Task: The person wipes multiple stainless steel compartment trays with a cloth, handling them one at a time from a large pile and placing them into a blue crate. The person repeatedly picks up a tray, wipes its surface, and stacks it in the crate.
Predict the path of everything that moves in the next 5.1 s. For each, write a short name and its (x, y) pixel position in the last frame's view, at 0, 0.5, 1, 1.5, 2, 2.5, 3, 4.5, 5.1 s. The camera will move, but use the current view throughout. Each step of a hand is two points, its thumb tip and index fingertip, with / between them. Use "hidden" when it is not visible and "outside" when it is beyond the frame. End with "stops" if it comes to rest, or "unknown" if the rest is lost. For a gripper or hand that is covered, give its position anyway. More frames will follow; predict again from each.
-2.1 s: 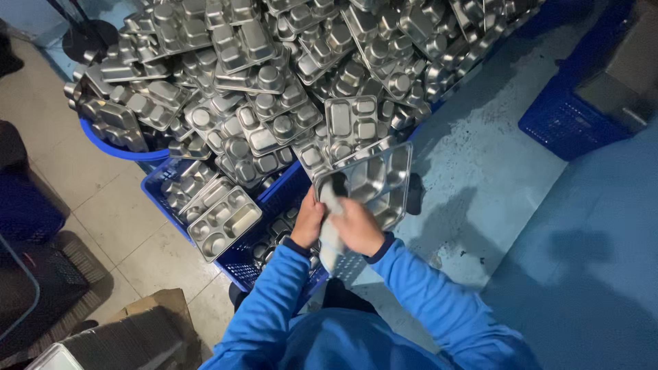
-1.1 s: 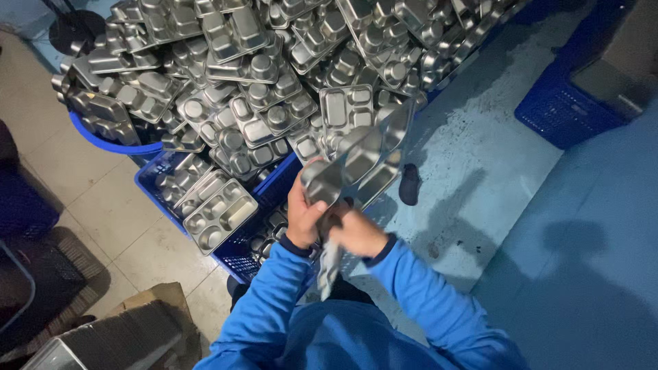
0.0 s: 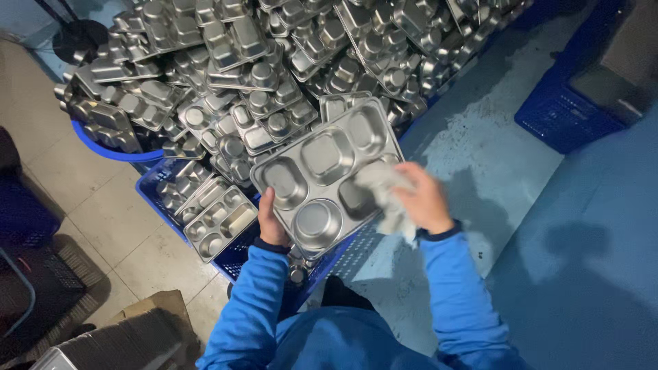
steel compartment tray: (329, 177) (337, 195) (344, 198) (333, 202) (287, 230) (248, 238) (241, 220) (223, 226) (223, 226)
steel compartment tray: hidden hidden hidden hidden hidden (311, 202) (311, 202) (334, 230) (328, 218)
off-white wiping cloth: (389, 197) (371, 170) (339, 194) (368, 151) (340, 205) (274, 206) (275, 218) (371, 268) (369, 263)
left hand: (270, 188)/(286, 175) (283, 198)/(294, 179) (303, 199)/(309, 177) (279, 205)/(289, 195) (212, 230)/(228, 223) (209, 240)/(189, 247) (236, 237)/(226, 235) (328, 259)/(328, 253) (327, 234)/(323, 228)
right hand: (392, 191)/(394, 174) (369, 192)/(379, 161) (322, 213)/(336, 173) (382, 155)/(374, 146) (335, 212)/(334, 200) (271, 213)/(275, 202) (279, 222)/(278, 218) (379, 281)/(382, 269) (370, 278)/(370, 272)

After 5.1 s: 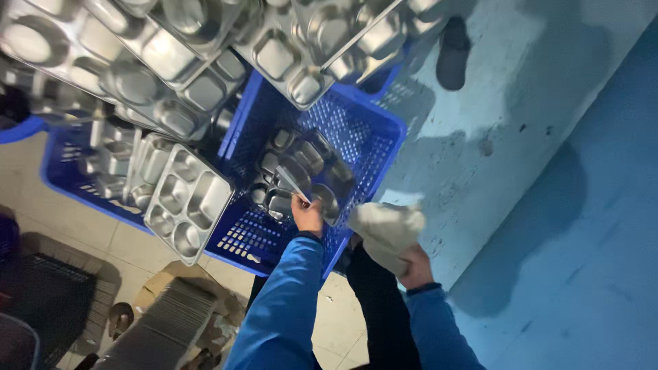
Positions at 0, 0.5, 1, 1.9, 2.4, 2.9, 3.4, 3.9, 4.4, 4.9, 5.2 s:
steel compartment tray: (311, 183) (329, 184) (321, 185) (298, 172) (311, 176) (279, 196) (293, 211) (288, 222) (276, 227) (310, 242) (338, 274)
off-white wiping cloth: (388, 231) (345, 216) (359, 244) (372, 257) (322, 238) (274, 223) (329, 258) (376, 143) (414, 195) (419, 167) (393, 114)
left hand: (318, 201)/(309, 192) (336, 215)/(328, 194) (321, 251)/(317, 224) (235, 234)/(262, 206) (264, 222)/(283, 205) (254, 229)/(284, 216) (236, 224)/(275, 228) (215, 236)/(251, 226) (180, 247)/(225, 238) (222, 250)/(260, 249) (263, 258)/(293, 267)
right hand: (393, 256)/(391, 245) (338, 204)/(332, 200) (358, 227)/(351, 219) (368, 250)/(367, 228) (313, 304)/(298, 250) (274, 258)/(302, 178) (347, 254)/(340, 228) (377, 159)/(377, 147) (416, 185)/(415, 177) (423, 148)/(418, 138) (386, 139)/(381, 115)

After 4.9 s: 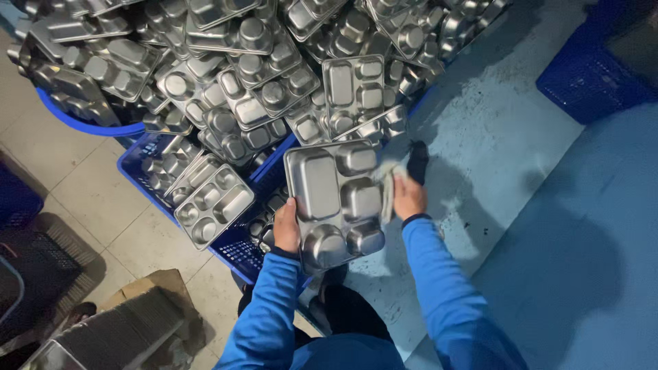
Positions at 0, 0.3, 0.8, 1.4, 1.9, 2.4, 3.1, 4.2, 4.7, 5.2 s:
steel compartment tray: (335, 203) (345, 217) (328, 184) (328, 198) (363, 212) (350, 229) (366, 206) (361, 180) (359, 152) (350, 188)
off-white wiping cloth: (388, 187) (381, 163) (377, 222) (337, 249) (333, 185) (333, 217) (343, 190) (354, 220) (343, 226) (416, 179)
left hand: (292, 202)/(306, 210) (310, 210)/(320, 222) (274, 191)/(293, 189) (329, 202)/(311, 173) (319, 200)/(324, 174) (322, 210)/(331, 180) (299, 175)/(323, 160) (310, 168)/(323, 142) (277, 186)/(295, 150) (273, 207)/(293, 154)
right hand: (390, 178)/(389, 175) (376, 172)/(376, 163) (374, 211)/(369, 200) (343, 236)/(341, 221) (313, 246)/(327, 199) (326, 234)/(320, 216) (335, 219)/(324, 197) (331, 262)/(328, 236) (364, 227)/(369, 199) (383, 205)/(396, 188)

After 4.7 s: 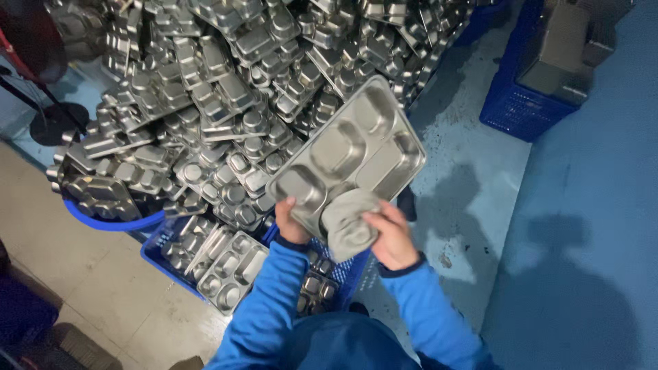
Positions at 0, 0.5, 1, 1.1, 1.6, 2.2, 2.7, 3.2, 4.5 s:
steel compartment tray: (347, 164) (348, 188) (342, 186) (342, 192) (349, 215) (362, 225) (369, 219) (354, 207) (359, 215)
off-white wiping cloth: (350, 221) (395, 178) (410, 193) (396, 197) (407, 168) (410, 191) (383, 188) (404, 164) (442, 177)
left hand: (294, 202)/(300, 176) (295, 212)/(300, 176) (286, 206)/(300, 178) (296, 215)/(303, 175) (304, 207)/(315, 187) (313, 222)/(323, 198) (330, 214)/(336, 191) (314, 217)/(320, 199) (314, 221)/(325, 206)
right hand: (365, 216)/(364, 196) (376, 204)/(382, 189) (388, 222)/(389, 186) (382, 225)/(380, 194) (402, 209)/(408, 168) (413, 193)/(406, 175) (356, 221)/(365, 192) (410, 165)/(413, 147) (444, 166)/(445, 154)

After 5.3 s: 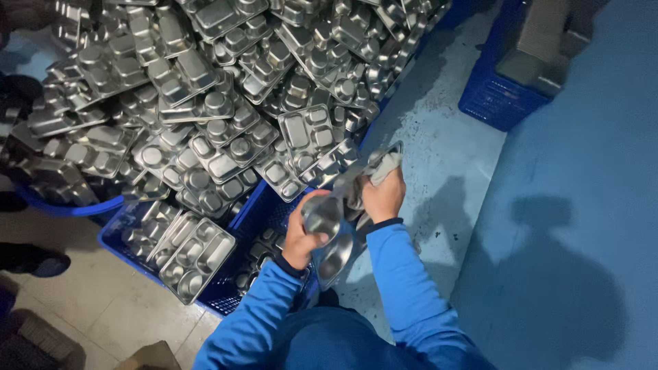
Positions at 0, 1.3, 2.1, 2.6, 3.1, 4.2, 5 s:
steel compartment tray: (350, 214) (309, 197) (324, 193) (319, 211) (262, 258) (199, 246) (199, 246)
off-white wiping cloth: (378, 173) (346, 190) (344, 203) (375, 196) (297, 224) (266, 247) (259, 232)
left hand: (319, 242)/(323, 200) (271, 229)/(269, 188) (277, 211)/(279, 188) (260, 205)/(270, 201) (237, 272)/(229, 282) (259, 255)/(260, 252) (245, 239)/(251, 237)
right hand: (362, 177)/(380, 159) (325, 212)/(337, 193) (353, 214)/(352, 196) (372, 202)/(373, 194) (295, 234)/(299, 227) (282, 236)/(275, 232) (283, 233)/(284, 224)

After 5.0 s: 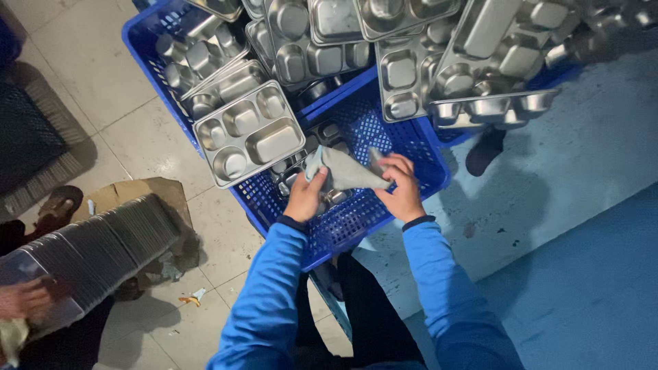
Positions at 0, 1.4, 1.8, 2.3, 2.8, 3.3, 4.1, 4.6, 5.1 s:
off-white wiping cloth: (344, 170) (370, 212) (370, 221) (347, 212) (363, 217) (429, 196) (378, 206) (368, 212) (368, 214)
left hand: (323, 171)/(329, 167) (305, 225)/(316, 187) (308, 213)/(313, 205) (286, 216)/(290, 214) (288, 230)/(293, 221) (365, 228)/(350, 205) (309, 211)/(312, 198) (306, 221)/(310, 210) (309, 222)/(305, 220)
right hand: (376, 188)/(385, 179) (452, 202)/(426, 178) (437, 195)/(415, 179) (419, 194)/(420, 189) (414, 218)/(413, 209) (455, 197)/(461, 183) (458, 202)/(455, 189) (444, 214)/(430, 199) (418, 228)/(416, 217)

